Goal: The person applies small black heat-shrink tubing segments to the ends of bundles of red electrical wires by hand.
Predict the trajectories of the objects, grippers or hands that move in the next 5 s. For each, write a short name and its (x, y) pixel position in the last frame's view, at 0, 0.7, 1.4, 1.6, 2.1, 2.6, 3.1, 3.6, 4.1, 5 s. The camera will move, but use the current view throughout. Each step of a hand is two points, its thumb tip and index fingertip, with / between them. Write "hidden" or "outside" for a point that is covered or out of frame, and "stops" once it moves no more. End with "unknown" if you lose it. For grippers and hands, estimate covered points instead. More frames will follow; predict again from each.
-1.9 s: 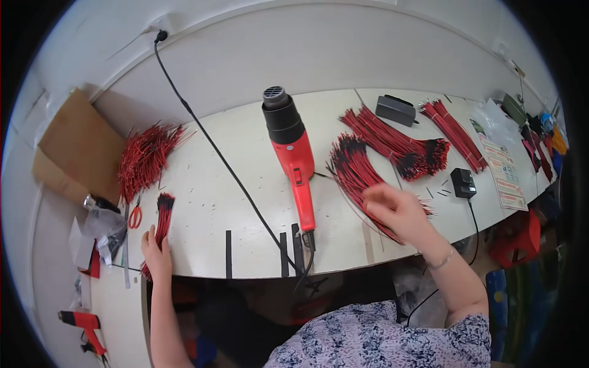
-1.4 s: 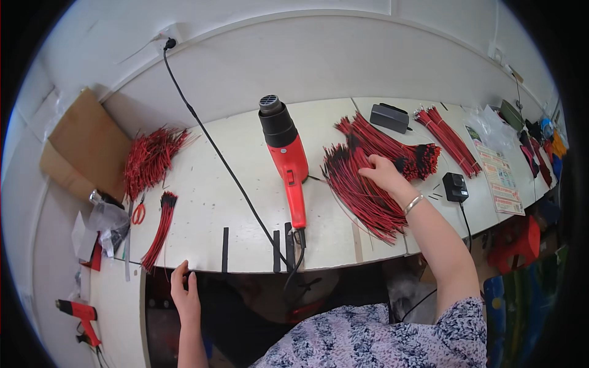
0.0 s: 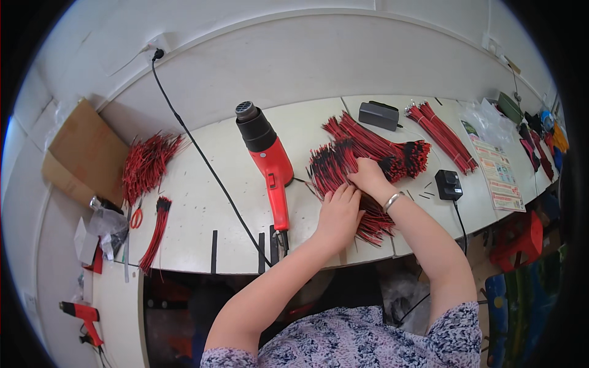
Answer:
thick bundle of red wires with black tips: (353, 166) (380, 151) (343, 211) (306, 239) (236, 250) (230, 247) (220, 254) (217, 256) (208, 256) (233, 310)
left hand: (361, 211)/(360, 190) (369, 205)/(360, 183) (327, 218)/(334, 208) (312, 231)/(332, 222) (212, 229)/(222, 233) (243, 249)/(257, 252) (230, 248)/(241, 250) (232, 251)/(241, 254) (215, 258)/(225, 261) (226, 353)/(220, 352)
right hand: (348, 176)/(355, 169) (370, 147)/(370, 147) (354, 228)/(355, 220) (324, 253)/(328, 243) (292, 287)/(303, 284) (251, 273)/(257, 279) (259, 268)/(254, 235) (256, 286)/(251, 248) (255, 286)/(247, 263) (223, 302)/(215, 308)

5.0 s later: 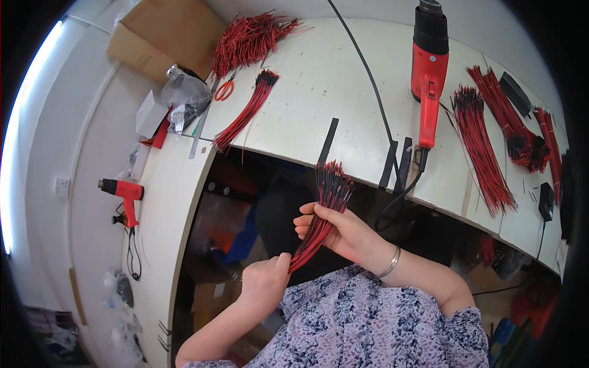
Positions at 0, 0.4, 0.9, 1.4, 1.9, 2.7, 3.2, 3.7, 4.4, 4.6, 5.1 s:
thick bundle of red wires with black tips: (323, 221) (325, 247) (327, 256) (329, 249) (332, 247) (328, 253) (332, 252) (338, 255) (343, 255) (346, 261) (345, 263)
left hand: (287, 269)/(282, 267) (318, 291)/(314, 280) (326, 269)/(335, 273) (331, 265)/(338, 269) (335, 267)/(338, 271) (323, 275)/(328, 279) (326, 277)/(330, 280) (332, 280)/(335, 287) (349, 265)/(353, 270) (351, 268)/(354, 274) (357, 264)/(359, 265)
right hand: (320, 207)/(305, 211) (321, 237)/(306, 247) (327, 234)/(312, 243) (339, 247)/(339, 254) (337, 262)/(345, 260) (528, 184)/(529, 185) (388, 278)/(383, 278) (338, 246)/(324, 247) (361, 243)/(338, 241) (370, 216)/(355, 210) (357, 224)/(347, 222)

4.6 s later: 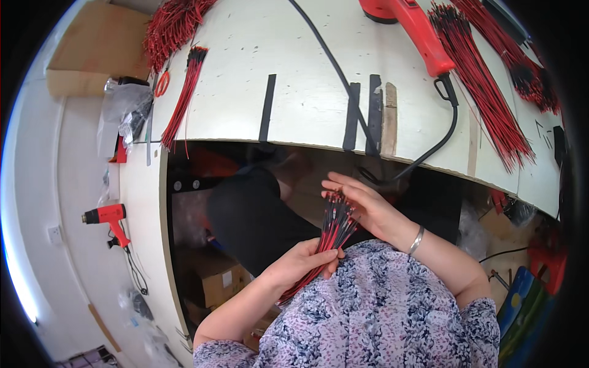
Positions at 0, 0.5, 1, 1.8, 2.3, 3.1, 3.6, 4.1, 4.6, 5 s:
thick bundle of red wires with black tips: (329, 243) (326, 248) (332, 250) (342, 245) (336, 247) (337, 253) stops
left hand: (336, 251)/(342, 255) (340, 249)/(345, 247) (328, 222)/(351, 239) (361, 250)/(363, 249) (358, 239)/(359, 246) (363, 240)/(359, 246) (366, 247)/(360, 252) (364, 241)/(359, 251) (369, 247)/(361, 255) (368, 248)/(358, 254)
right hand: (348, 184)/(330, 178) (333, 198)/(321, 196) (333, 211)/(327, 198) (338, 208)/(331, 199) (337, 215)/(329, 210) (339, 218)/(325, 204) (340, 225)/(326, 206) (339, 227)/(324, 208) (341, 224)/(319, 210) (342, 222)/(322, 210)

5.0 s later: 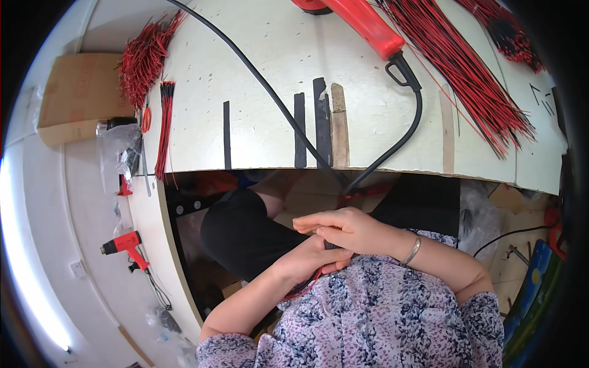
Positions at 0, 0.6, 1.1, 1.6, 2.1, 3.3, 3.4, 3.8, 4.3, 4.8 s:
thick bundle of red wires with black tips: (320, 262) (315, 255) (317, 257) (318, 245) (315, 254) (320, 248) (319, 245) (321, 240) (319, 255) (327, 239)
left hand: (352, 253)/(342, 260) (334, 236)/(337, 240) (339, 237)/(341, 240) (312, 272)/(319, 269) (269, 307)/(272, 308) (289, 247)/(302, 257) (289, 253)/(302, 263) (294, 263)/(306, 274) (261, 271)/(288, 279) (304, 233)/(319, 203)
right hand: (320, 231)/(299, 221) (321, 241)/(303, 226) (322, 225)/(305, 225) (329, 196)/(321, 202) (324, 199)/(317, 205) (326, 199)/(317, 205) (323, 201)/(314, 206) (323, 200)/(313, 204) (332, 195)/(330, 200) (328, 203)/(326, 212)

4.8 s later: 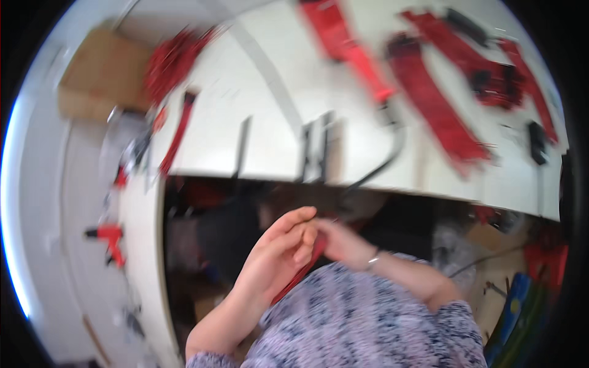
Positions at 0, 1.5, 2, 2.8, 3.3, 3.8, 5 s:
thick bundle of red wires with black tips: (311, 256) (308, 266) (303, 264) (310, 265) (310, 258) (311, 260) (295, 248)
left hand: (299, 233)/(313, 212) (282, 239)/(288, 241) (319, 254)/(323, 265) (326, 261)/(330, 270) (319, 260)/(327, 263) (321, 257)/(328, 263) (303, 256)/(312, 258)
right hand: (315, 224)/(312, 231) (315, 224)/(309, 229) (305, 237)/(295, 242) (303, 238)/(295, 232) (324, 219)/(311, 216) (307, 247)/(293, 254) (312, 246)/(313, 246)

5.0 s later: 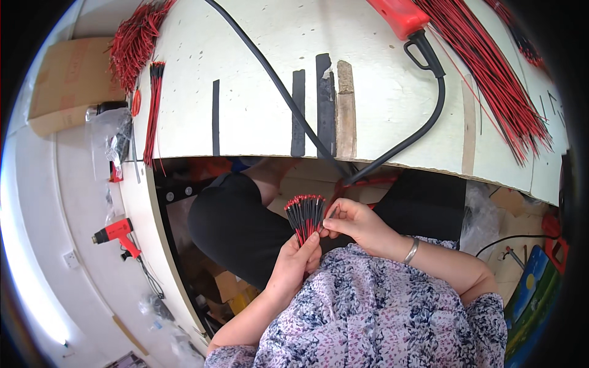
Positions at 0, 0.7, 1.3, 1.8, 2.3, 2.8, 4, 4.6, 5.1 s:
left hand: (316, 235)/(327, 236) (317, 236)/(328, 239) (310, 231)/(316, 240) (313, 232)/(314, 241) (315, 233)/(316, 241) (317, 234)/(322, 235) (321, 235)/(325, 236) (319, 232)/(321, 240) (316, 231)/(320, 238)

